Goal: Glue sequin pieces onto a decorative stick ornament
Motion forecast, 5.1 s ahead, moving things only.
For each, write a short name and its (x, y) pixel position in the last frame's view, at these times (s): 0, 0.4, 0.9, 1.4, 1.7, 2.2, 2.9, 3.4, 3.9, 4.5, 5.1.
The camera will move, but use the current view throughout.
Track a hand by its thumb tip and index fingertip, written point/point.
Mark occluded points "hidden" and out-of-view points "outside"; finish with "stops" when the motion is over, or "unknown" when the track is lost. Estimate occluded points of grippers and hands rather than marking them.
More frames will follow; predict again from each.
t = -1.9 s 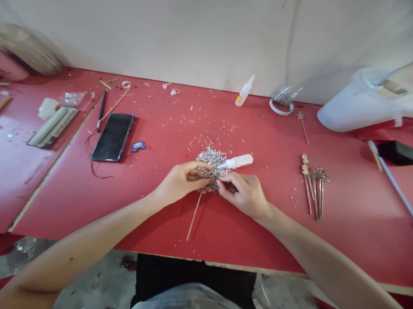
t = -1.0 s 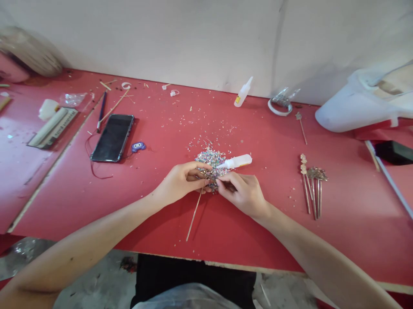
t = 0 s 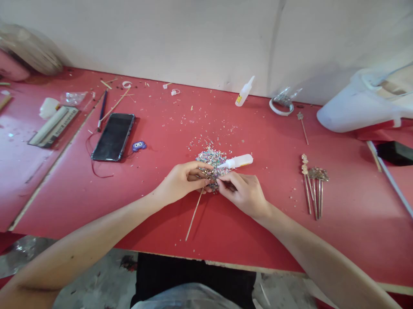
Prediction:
gold hair stick ornament: (199, 197) (199, 197) (199, 197) (197, 194) (195, 193) (194, 193) (193, 195) stops
metal tweezers: (223, 180) (223, 181) (227, 176) (231, 172) (230, 173) (229, 173) (228, 175) (228, 176) (225, 189) stops
left hand: (211, 181)/(213, 170) (212, 182)/(213, 170) (212, 183)/(213, 170) (210, 177)/(211, 169) (208, 175)/(210, 167) stops
right hand: (221, 180)/(223, 186) (221, 180)/(222, 186) (223, 176)/(224, 179) (226, 174)/(227, 173) (225, 175)/(225, 174) (224, 175)/(225, 174) (224, 177)/(224, 176) (224, 179)/(224, 176) (221, 191)/(216, 189) stops

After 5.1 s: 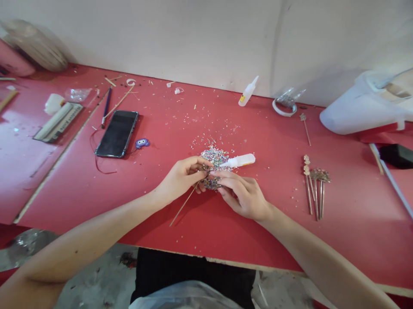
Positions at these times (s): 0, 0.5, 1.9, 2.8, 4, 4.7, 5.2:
gold hair stick ornament: (193, 191) (192, 192) (193, 189) (191, 188) (193, 191) (186, 181) (187, 181)
white glue bottle with yellow label: (240, 160) (240, 160) (240, 160) (240, 160) (240, 160) (236, 162) (252, 147)
metal tweezers: (226, 187) (225, 188) (231, 180) (230, 180) (227, 181) (239, 163) (253, 157)
left hand: (209, 173)/(212, 167) (209, 173)/(212, 168) (206, 172)/(211, 165) (206, 171)/(209, 166) (213, 176)/(210, 182) (203, 161)/(200, 169) (204, 161)/(202, 167)
right hand: (222, 189)/(217, 186) (221, 189)/(216, 187) (226, 181)/(223, 178) (225, 182)/(223, 179) (225, 181)/(218, 179) (235, 166)/(237, 158) (251, 151)/(255, 146)

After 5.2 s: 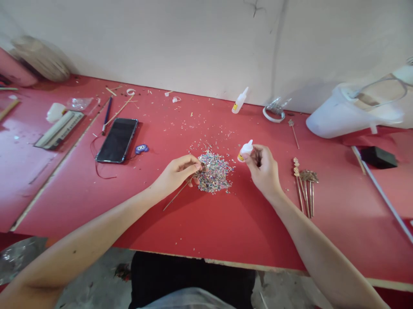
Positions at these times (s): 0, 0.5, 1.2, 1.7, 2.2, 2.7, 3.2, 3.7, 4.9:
gold hair stick ornament: (185, 185) (186, 185) (201, 196) (198, 200) (176, 218) (180, 178) (166, 152) (180, 161) (177, 157)
metal tweezers: (247, 160) (260, 153) (224, 178) (228, 182) (223, 213) (224, 188) (209, 232) (219, 213) (229, 170)
left hand: (202, 165)/(200, 170) (199, 170)/(201, 161) (213, 181)/(216, 172) (214, 179)/(216, 178) (206, 220)/(204, 214) (215, 201)/(211, 199) (192, 153)/(190, 167) (201, 165)/(199, 182) (198, 163)/(195, 178)
right hand: (244, 155)/(248, 150) (253, 154)/(259, 143) (218, 182)/(218, 180) (221, 183)/(225, 191) (209, 221)/(216, 228) (219, 188)/(221, 199) (201, 240)/(210, 254) (216, 217)/(220, 232) (224, 172)/(220, 166)

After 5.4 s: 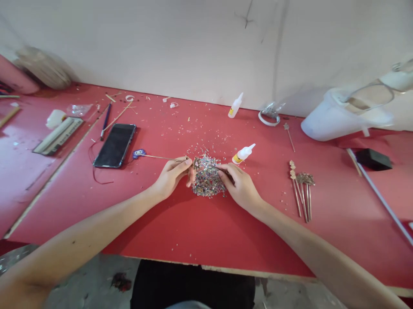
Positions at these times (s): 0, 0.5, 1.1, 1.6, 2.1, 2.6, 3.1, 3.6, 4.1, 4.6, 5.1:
gold hair stick ornament: (171, 159) (173, 155) (178, 158) (176, 158) (178, 161) (177, 161) (176, 161) (176, 162) (186, 174) (200, 195) (205, 199)
metal tweezers: (224, 171) (226, 172) (222, 176) (226, 177) (228, 178) (226, 181) (225, 184) (231, 177) (225, 179) (227, 176) (226, 174)
left hand: (193, 161)/(191, 176) (195, 156)/(193, 171) (196, 158)/(194, 175) (195, 158)/(193, 175) (198, 163)/(193, 183) (200, 163)/(193, 183) (199, 162)/(194, 178) (201, 162)/(195, 182) (214, 178)/(208, 195) (213, 181)/(217, 187) (215, 188)/(210, 191)
right hand: (220, 173)/(215, 170) (224, 174)/(223, 176) (221, 178)/(218, 179) (224, 179)/(223, 181) (226, 180)/(226, 182) (225, 182)/(224, 184) (224, 185)/(222, 187) (228, 181)/(226, 178) (218, 181)/(221, 188) (225, 176)/(229, 185) (222, 178)/(224, 184)

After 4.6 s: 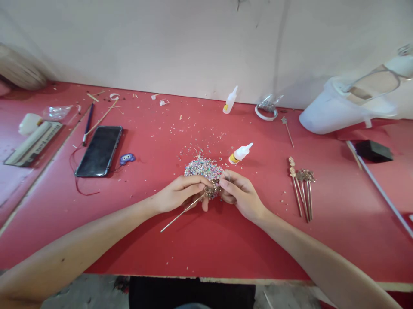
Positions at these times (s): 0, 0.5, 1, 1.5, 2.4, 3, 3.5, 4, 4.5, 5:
gold hair stick ornament: (194, 203) (200, 207) (201, 207) (201, 204) (199, 204) (192, 184) (188, 186) (189, 185) (187, 187) (186, 188)
metal tweezers: (223, 179) (222, 177) (222, 176) (222, 174) (226, 177) (224, 168) (222, 166) (214, 184) (223, 175) (227, 176)
left hand: (208, 186)/(213, 191) (211, 194)/(206, 197) (211, 193)/(206, 197) (209, 186)/(203, 191) (204, 185)/(197, 189) (189, 164)/(187, 170) (189, 164)/(187, 170) (189, 162)/(186, 167) (187, 164)/(184, 168) (187, 166)/(184, 170)
right hand: (221, 179)/(226, 189) (217, 183)/(221, 188) (215, 182)/(221, 189) (224, 175)/(226, 187) (230, 180)/(222, 178) (225, 170)/(223, 171) (222, 168)/(221, 166) (210, 185)/(209, 184) (222, 177)/(219, 176) (224, 179)/(223, 177)

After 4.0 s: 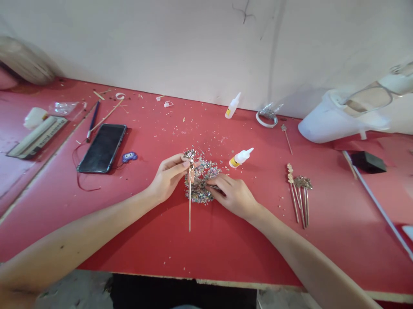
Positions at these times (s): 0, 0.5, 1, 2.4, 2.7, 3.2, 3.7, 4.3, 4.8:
gold hair stick ornament: (190, 185) (188, 187) (187, 188) (183, 181) (183, 182) (185, 182) (187, 186) stops
metal tweezers: (214, 186) (223, 178) (227, 179) (214, 195) (222, 184) (225, 176) (223, 187) (227, 186) (227, 185)
left hand: (192, 163)/(188, 168) (190, 165)/(186, 168) (189, 167)/(186, 171) (184, 159)/(182, 163) (185, 159)/(182, 163) (187, 162)/(185, 166) (190, 165)/(187, 169) stops
right hand: (210, 187)/(209, 186) (222, 179)/(219, 178) (224, 181)/(223, 179) (210, 196)/(212, 197) (218, 185)/(219, 186) (222, 181)/(218, 175) (219, 190)/(219, 189) (221, 188)/(221, 189) (221, 187)/(221, 186)

